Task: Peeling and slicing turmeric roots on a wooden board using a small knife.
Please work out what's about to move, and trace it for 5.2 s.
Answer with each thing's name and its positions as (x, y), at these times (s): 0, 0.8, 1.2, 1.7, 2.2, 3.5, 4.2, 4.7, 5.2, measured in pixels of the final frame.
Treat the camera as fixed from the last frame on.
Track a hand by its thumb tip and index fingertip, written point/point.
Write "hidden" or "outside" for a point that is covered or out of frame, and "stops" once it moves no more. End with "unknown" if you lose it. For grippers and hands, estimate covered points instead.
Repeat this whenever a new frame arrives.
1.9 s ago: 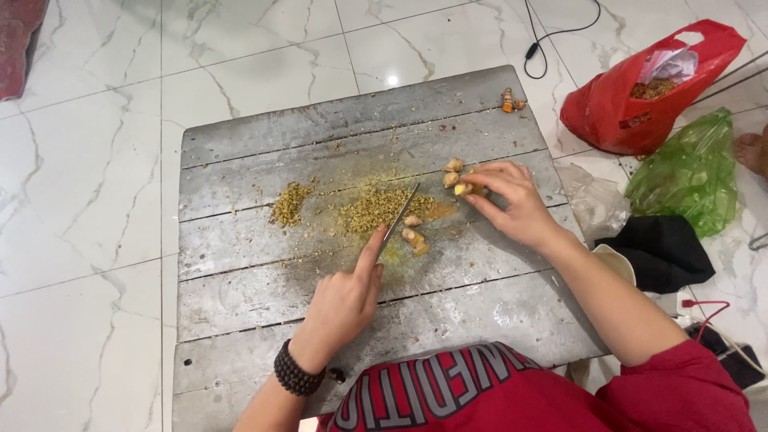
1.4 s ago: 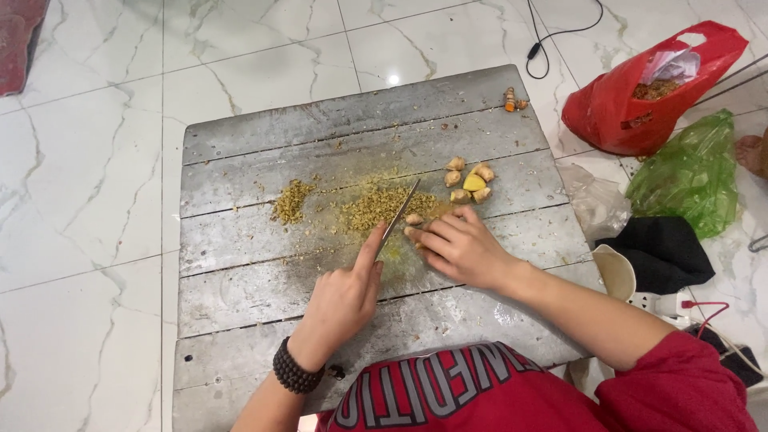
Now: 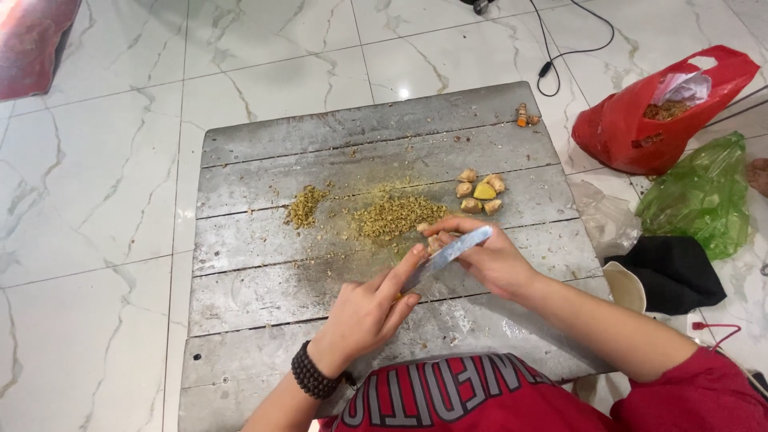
small knife with yellow handle: (439, 258) (444, 274) (440, 275) (442, 275) (441, 277) (441, 266) (326, 223) (305, 229) (293, 223)
elongated turmeric root piece: (437, 244) (432, 254) (428, 254) (430, 254) (431, 254) (433, 250) (435, 245) (442, 235) (446, 230)
left hand: (417, 297)/(417, 249) (424, 298)/(439, 256) (423, 301)/(427, 257) (421, 301)/(429, 257) (422, 301)/(432, 260) (431, 295)/(435, 249) (321, 228)/(339, 205) (302, 232)/(310, 209) (285, 222)/(311, 200)
right hand: (441, 239)/(429, 232) (440, 241)/(428, 239) (435, 257)/(426, 245) (438, 261)/(425, 246) (438, 261)/(428, 247) (442, 265)/(431, 248) (443, 249)/(424, 231) (449, 230)/(432, 219) (452, 231)/(438, 215)

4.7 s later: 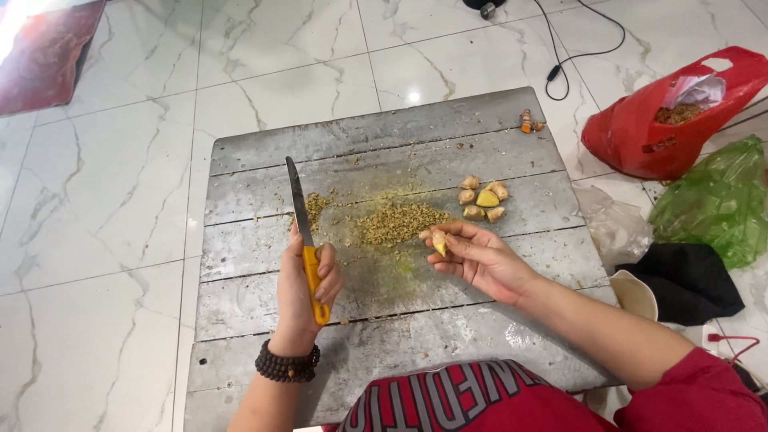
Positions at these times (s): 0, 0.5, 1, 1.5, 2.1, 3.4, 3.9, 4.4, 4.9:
small knife with yellow handle: (306, 235) (292, 230) (279, 227) (287, 231) (348, 234) (425, 288) (432, 285) (436, 281) (435, 274)
elongated turmeric root piece: (439, 242) (444, 238) (445, 242) (444, 246) (439, 245) (426, 271) stops
left hand: (302, 239)/(311, 215) (283, 230)/(311, 207) (275, 231)/(256, 202) (290, 230)/(281, 203) (354, 254)/(356, 229) (420, 305)/(423, 255) (420, 302)/(423, 253) (422, 302)/(421, 249) (424, 295)/(422, 247)
right hand: (448, 237)/(431, 226) (451, 238)/(438, 223) (454, 245)/(446, 228) (450, 247)/(441, 230) (449, 243)/(433, 225) (434, 281)/(431, 267) (430, 280)/(430, 267) (435, 277)/(430, 262) (437, 274)/(431, 261)

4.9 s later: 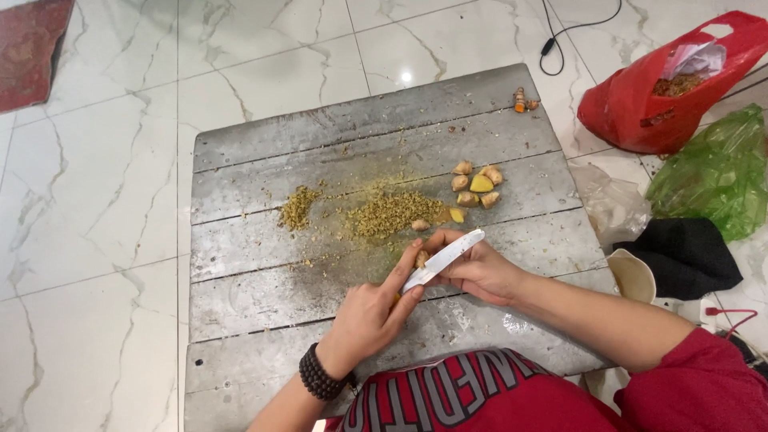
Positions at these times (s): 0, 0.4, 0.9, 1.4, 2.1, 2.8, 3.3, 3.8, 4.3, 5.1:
small knife with yellow handle: (431, 269) (428, 263) (425, 266) (428, 271) (425, 254) (303, 241) (278, 243) (294, 270) (293, 226) (334, 226)
elongated turmeric root piece: (422, 259) (421, 257) (420, 258) (422, 260) (418, 261) (428, 257) hidden hidden hidden (402, 261)
left hand: (420, 291)/(416, 241) (420, 286)/(415, 240) (412, 294)/(416, 244) (416, 299)/(420, 244) (413, 283)/(420, 242) (291, 230)/(327, 208) (273, 238)/(306, 217) (290, 247)/(297, 221) (302, 246)/(278, 215) (332, 264)/(320, 222)

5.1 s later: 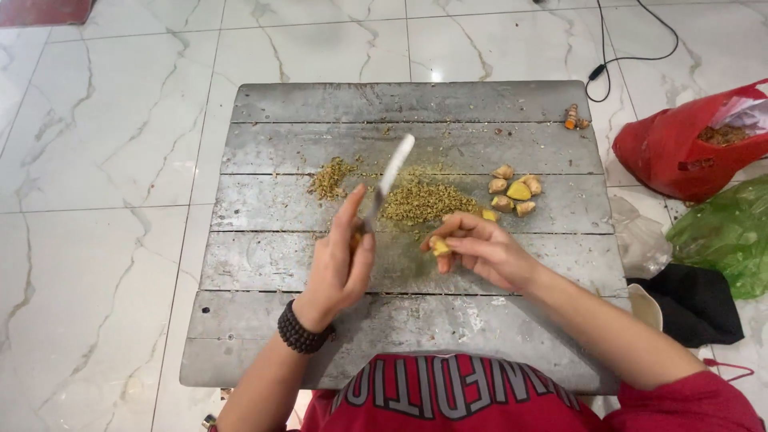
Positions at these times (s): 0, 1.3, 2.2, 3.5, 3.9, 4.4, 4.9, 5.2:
small knife with yellow handle: (379, 198) (450, 254) (454, 261) (456, 259) (461, 266) (463, 264) (463, 262) (469, 267)
elongated turmeric root piece: (439, 246) (445, 248) (448, 250) (449, 250) (450, 254) (451, 259) (454, 249) (453, 262)
left hand: (370, 236)/(367, 191) (435, 275)/(451, 241) (433, 281)/(450, 237) (435, 281)/(454, 245) (442, 286)/(464, 244) (440, 284)/(458, 253) (443, 286)/(457, 244) (443, 286)/(463, 250)
right hand: (447, 242)/(431, 239) (452, 259)/(448, 244) (464, 254)/(448, 242) (462, 259)/(456, 245) (466, 261)/(448, 231) (461, 261)/(451, 241) stops

